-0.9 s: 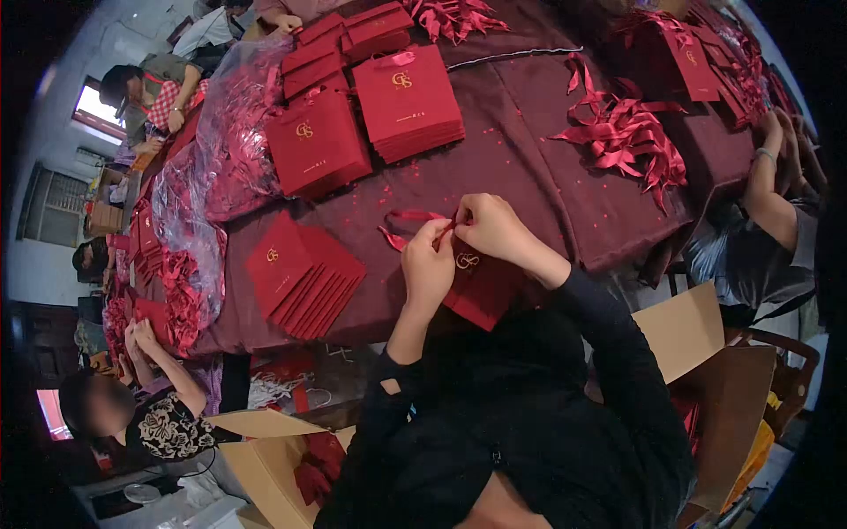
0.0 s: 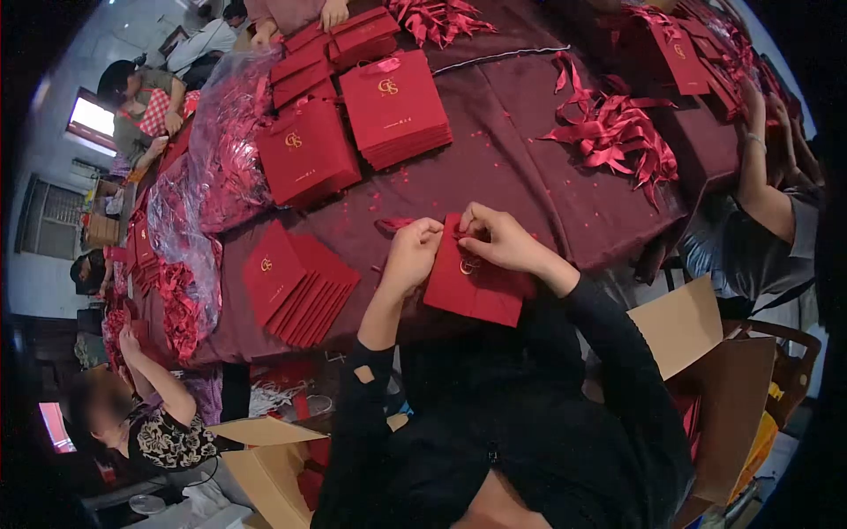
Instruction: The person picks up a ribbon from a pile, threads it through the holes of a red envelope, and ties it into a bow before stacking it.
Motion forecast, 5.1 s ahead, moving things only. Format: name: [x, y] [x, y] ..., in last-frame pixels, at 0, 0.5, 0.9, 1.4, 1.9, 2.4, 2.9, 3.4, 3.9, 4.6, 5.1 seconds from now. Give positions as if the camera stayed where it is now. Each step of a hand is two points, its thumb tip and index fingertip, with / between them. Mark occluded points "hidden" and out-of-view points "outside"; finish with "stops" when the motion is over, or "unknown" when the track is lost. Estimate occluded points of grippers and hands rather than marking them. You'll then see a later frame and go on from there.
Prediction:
red paper gift bag with gold logo: [478, 275] [474, 273] [474, 274] [476, 273] [476, 272] [470, 256] [474, 253] stops
red satin ribbon: [461, 235] [459, 236] [419, 225] [420, 228] [427, 230] [476, 237] [472, 241] [462, 237] [458, 236] [449, 243] [453, 245]
left hand: [442, 232]/[449, 233] [439, 230]/[445, 231] [376, 210]/[382, 211] [374, 210]/[378, 211] [380, 242]/[368, 225] [437, 267]/[418, 250] [428, 264]/[413, 255] [424, 266]/[419, 254] [424, 270]/[419, 256] [420, 277]/[428, 263] [420, 274]/[422, 263]
right hand: [462, 240]/[467, 232] [461, 244]/[463, 239] [460, 247]/[463, 237] [457, 252]/[461, 237] [463, 256]/[461, 233] [501, 273]/[496, 242] [515, 302]/[508, 305] [444, 268]/[443, 260] [441, 262]/[441, 254] [437, 274]/[438, 262] [436, 297]/[440, 274]

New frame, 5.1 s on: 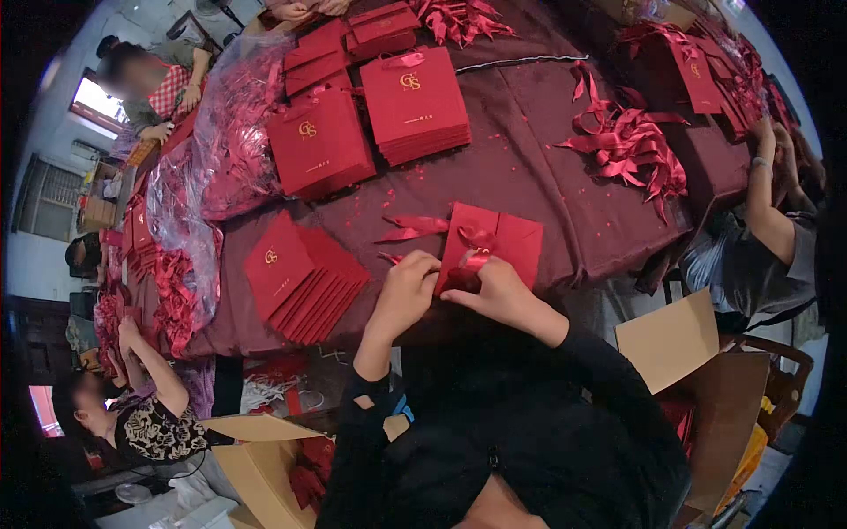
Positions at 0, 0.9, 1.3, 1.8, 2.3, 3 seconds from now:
red paper gift bag with gold logo: [491, 254] [492, 255] [499, 260] [493, 269] [543, 82] [509, 100]
red satin ribbon: [468, 247] [435, 265] [431, 268] [426, 278] [548, 45] [501, 72]
left hand: [434, 275]/[436, 263] [370, 276]/[373, 273] [360, 271]/[363, 269] [360, 269]/[358, 259] [367, 266]/[355, 246] [309, 295]/[283, 279]
right hand: [450, 299]/[454, 275] [457, 312]/[460, 268] [466, 321]/[458, 260] [480, 319]/[466, 288] [575, 52]/[579, 54] [533, 79]/[547, 72]

